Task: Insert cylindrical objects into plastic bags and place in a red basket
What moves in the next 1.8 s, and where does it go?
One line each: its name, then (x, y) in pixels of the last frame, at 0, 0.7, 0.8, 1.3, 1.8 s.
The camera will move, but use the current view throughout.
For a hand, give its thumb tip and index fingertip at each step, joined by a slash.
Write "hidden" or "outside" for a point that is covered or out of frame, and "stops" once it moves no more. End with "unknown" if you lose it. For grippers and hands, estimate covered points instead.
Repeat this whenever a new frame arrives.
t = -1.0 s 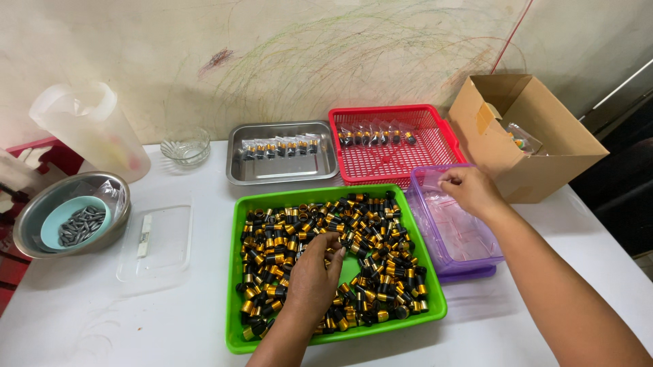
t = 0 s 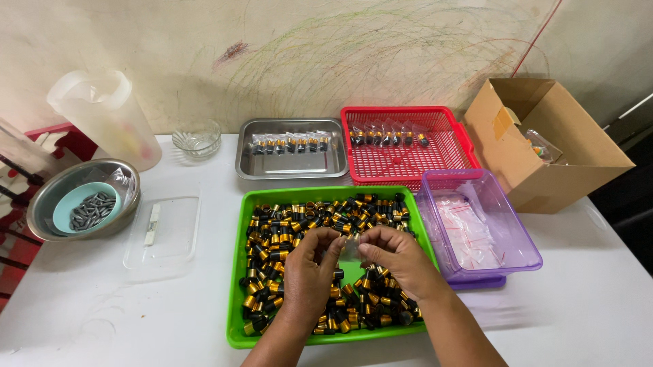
small clear plastic bag: (350, 247) (352, 247) (353, 247) (356, 253) (362, 256)
left hand: (343, 243)/(340, 239) (344, 246)/(342, 248) (344, 246)/(342, 247) (345, 245)/(342, 242) (372, 267)/(367, 251)
right hand: (361, 249)/(357, 246) (363, 250)/(358, 242) (365, 250)/(359, 244) (366, 245)/(361, 258) (375, 241)/(375, 273)

